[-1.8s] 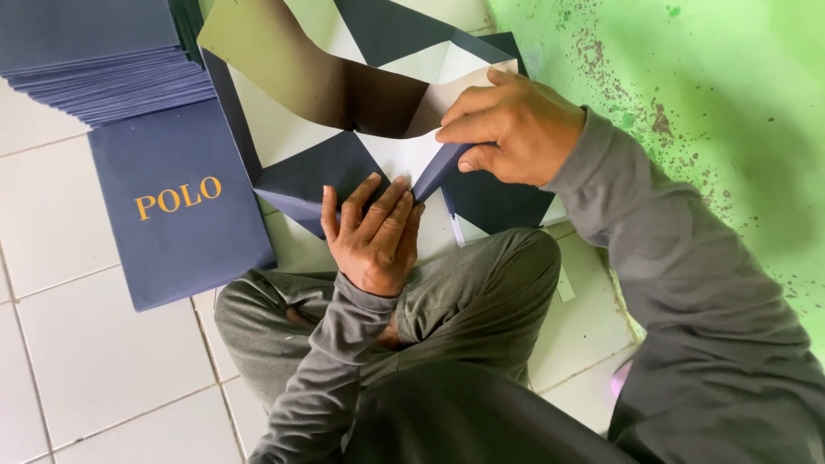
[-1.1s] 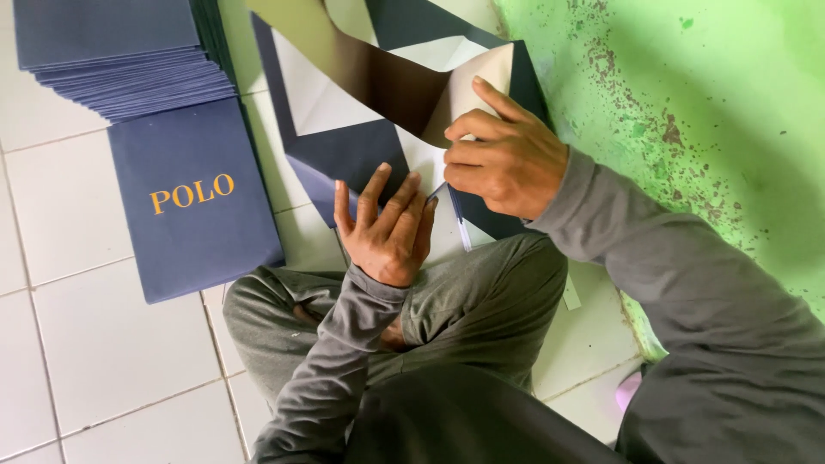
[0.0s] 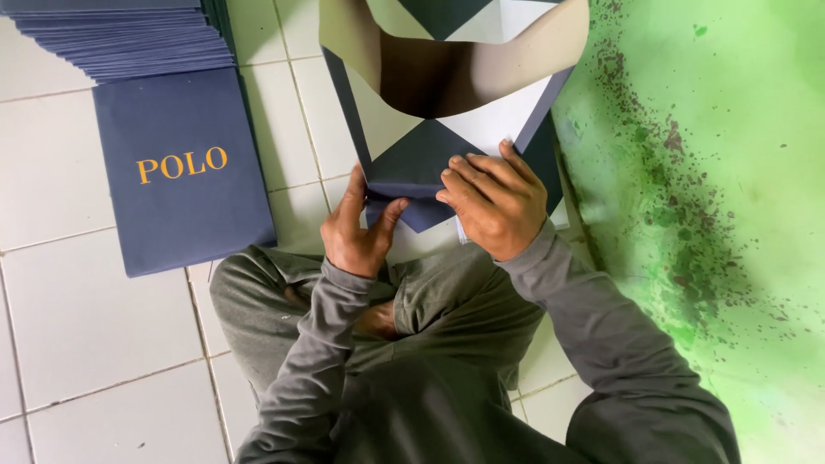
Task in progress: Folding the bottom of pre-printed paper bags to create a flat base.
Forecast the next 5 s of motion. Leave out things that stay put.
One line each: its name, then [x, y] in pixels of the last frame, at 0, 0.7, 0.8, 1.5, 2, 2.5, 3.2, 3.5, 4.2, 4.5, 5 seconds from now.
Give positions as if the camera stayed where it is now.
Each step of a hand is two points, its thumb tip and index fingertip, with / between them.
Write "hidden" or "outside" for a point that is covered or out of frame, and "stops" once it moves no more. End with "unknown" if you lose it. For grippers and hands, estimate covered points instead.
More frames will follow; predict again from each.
navy POLO paper bag: [445, 103] [449, 106] [449, 106] [424, 103] [436, 120] [406, 185] [420, 169] [415, 155] [410, 172] [426, 183] [416, 190]
left hand: [404, 198]/[357, 162] [436, 181]/[412, 170] [435, 182]/[413, 174] [388, 202]/[327, 168] [380, 180]/[374, 163] [418, 213]/[356, 158] [406, 201]/[373, 207] [416, 198]/[382, 194] [397, 210]/[375, 188] [408, 236]/[382, 165] [414, 212]/[396, 224]
right hand: [436, 191]/[442, 170] [443, 183]/[447, 170] [443, 182]/[446, 173] [448, 183]/[453, 170] [443, 145]/[448, 155] [433, 157]/[446, 178] [444, 178]/[447, 195] [425, 178]/[424, 200] [452, 186]/[464, 208] [449, 222]/[464, 236] [433, 200]/[436, 189]

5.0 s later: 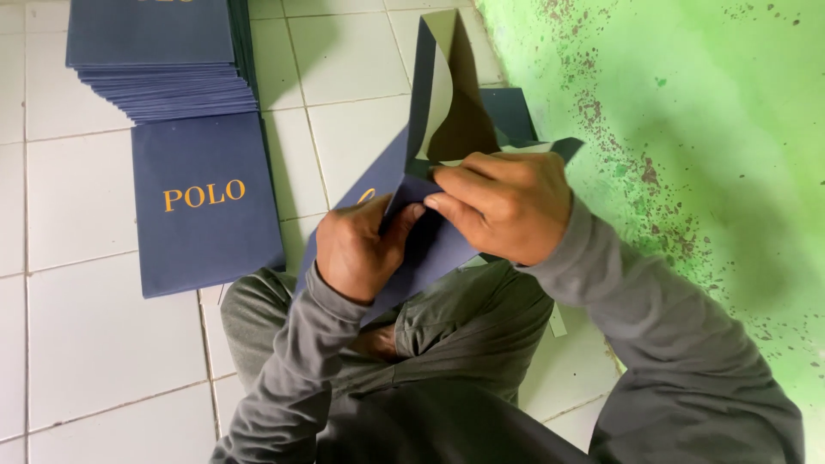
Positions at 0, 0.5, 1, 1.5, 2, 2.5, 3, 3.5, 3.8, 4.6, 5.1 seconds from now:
navy POLO paper bag: [419, 187] [435, 197] [412, 166] [406, 164] [409, 159] [410, 163] [408, 177] [397, 181] [395, 175] [418, 175] [421, 185]
left hand: [416, 210]/[400, 222] [417, 190]/[417, 190] [373, 169]/[364, 191] [371, 171]/[374, 157] [368, 176]/[367, 172] [402, 205]/[327, 131] [382, 205]/[376, 177] [375, 189]/[369, 192] [362, 186]/[357, 189] [399, 200]/[370, 172] [383, 205]/[373, 156]
right hand: [434, 187]/[436, 181] [434, 160]/[440, 156] [489, 203]/[494, 189] [475, 166]/[479, 174] [444, 170]/[449, 179] [428, 166]/[430, 184] [495, 243]/[455, 196] [452, 234]/[425, 214] [461, 223]/[433, 207] [459, 210]/[444, 213] [475, 252]/[436, 202]

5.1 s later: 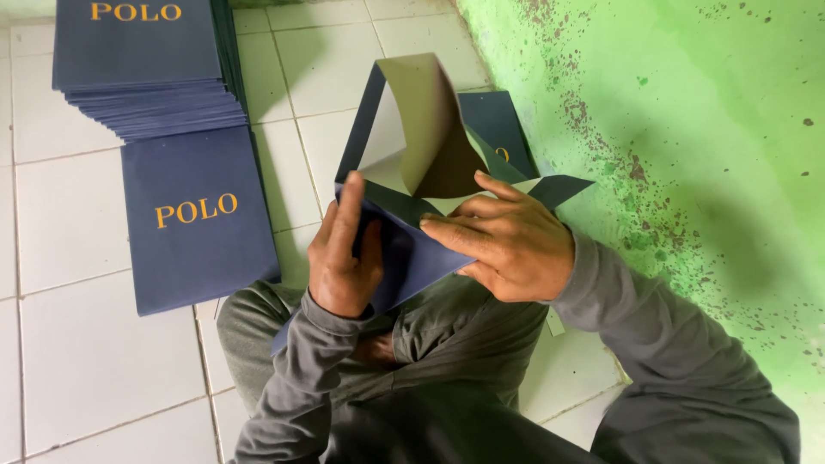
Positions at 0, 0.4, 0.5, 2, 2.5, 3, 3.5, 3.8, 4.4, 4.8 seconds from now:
navy POLO paper bag: [406, 200] [411, 204] [410, 204] [436, 227] [432, 232] [435, 230] [433, 224] [431, 226] [414, 226] [418, 230]
left hand: [370, 222]/[357, 175] [379, 230]/[349, 170] [381, 232]/[342, 169] [419, 232]/[371, 125] [423, 229]/[389, 140] [415, 221]/[399, 135] [415, 221]/[403, 156] [410, 225]/[367, 155] [435, 287]/[414, 229] [415, 278]/[387, 202]
right hand: [465, 263]/[422, 217] [453, 266]/[410, 254] [451, 265]/[412, 252] [470, 204]/[476, 206] [462, 222]/[470, 225] [548, 257]/[466, 213] [461, 225]/[460, 222] [460, 230]/[457, 233] [428, 283]/[435, 282] [449, 239]/[407, 185]

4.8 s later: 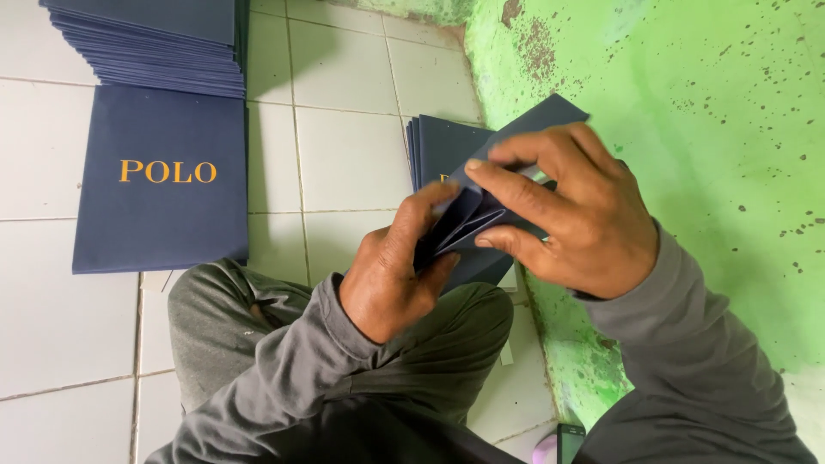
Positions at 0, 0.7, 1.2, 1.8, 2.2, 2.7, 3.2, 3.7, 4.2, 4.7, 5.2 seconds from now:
navy POLO paper bag: [464, 219] [451, 205] [465, 268] [458, 266] [446, 228] [414, 206] [410, 152] [411, 153] [429, 150] [430, 226] [421, 241]
left hand: [443, 266]/[447, 186] [448, 226]/[463, 217] [469, 215]/[465, 206] [477, 158]/[442, 193] [387, 58]/[381, 131] [341, 28]/[350, 80] [277, 122]/[341, 92] [389, 256]/[354, 199] [384, 224]/[360, 191] [400, 204]/[389, 189] [390, 176]/[380, 194]
right hand: [485, 235]/[473, 173] [481, 223]/[491, 217] [484, 198]/[492, 201] [484, 204]/[496, 200] [518, 199]/[523, 158] [490, 221]/[491, 184] [458, 217]/[489, 178] [415, 210]/[425, 188] [421, 200]/[429, 195] [459, 191]/[466, 198] [446, 202]/[452, 208]

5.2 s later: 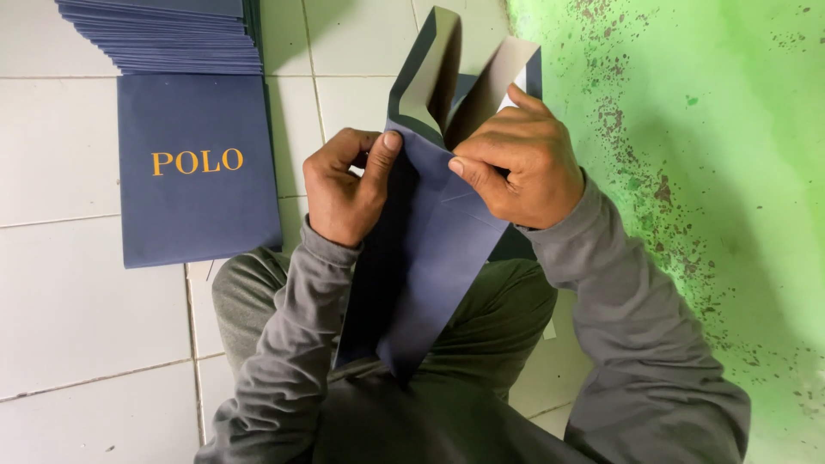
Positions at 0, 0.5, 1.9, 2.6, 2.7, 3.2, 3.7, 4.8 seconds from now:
navy POLO paper bag: [432, 206] [435, 195] [424, 193] [421, 195] [422, 192] [430, 169] [431, 179] [447, 207]
left hand: [395, 139]/[388, 158] [439, 212]/[379, 194] [420, 191]/[374, 192] [417, 182]/[386, 177] [404, 192]/[392, 174] [411, 192]/[408, 155] [432, 249]/[425, 163] [475, 226]/[463, 212]
right hand: [457, 163]/[463, 170] [455, 142]/[461, 163] [436, 155]/[441, 171] [422, 192]/[437, 188] [441, 199]/[428, 194] [457, 201]/[520, 148] [452, 216]/[466, 182] [473, 223]/[476, 215]

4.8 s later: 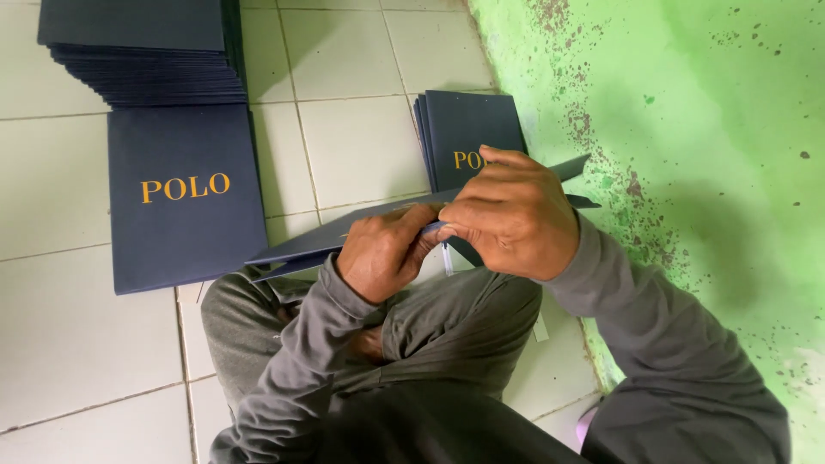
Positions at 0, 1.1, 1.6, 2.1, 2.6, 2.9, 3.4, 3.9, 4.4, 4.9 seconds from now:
navy POLO paper bag: [419, 217] [447, 226] [420, 203] [394, 177] [369, 125] [342, 152] [377, 159] [374, 125] [359, 187] [353, 180]
left hand: [448, 233]/[436, 220] [396, 173]/[389, 172] [328, 172]/[323, 164] [304, 166]/[295, 130] [333, 155]/[328, 156] [386, 202]/[383, 170] [294, 160]/[227, 74] [291, 142]/[299, 132] [329, 255]/[340, 239] [349, 255]/[337, 223]
right hand: [445, 230]/[446, 222] [488, 158]/[494, 154] [511, 141]/[504, 122] [498, 127]/[498, 122] [376, 200]/[388, 128] [396, 179]/[394, 175] [464, 120]/[462, 129] [461, 136]/[458, 125] [396, 253]/[391, 232] [358, 241]/[371, 216]

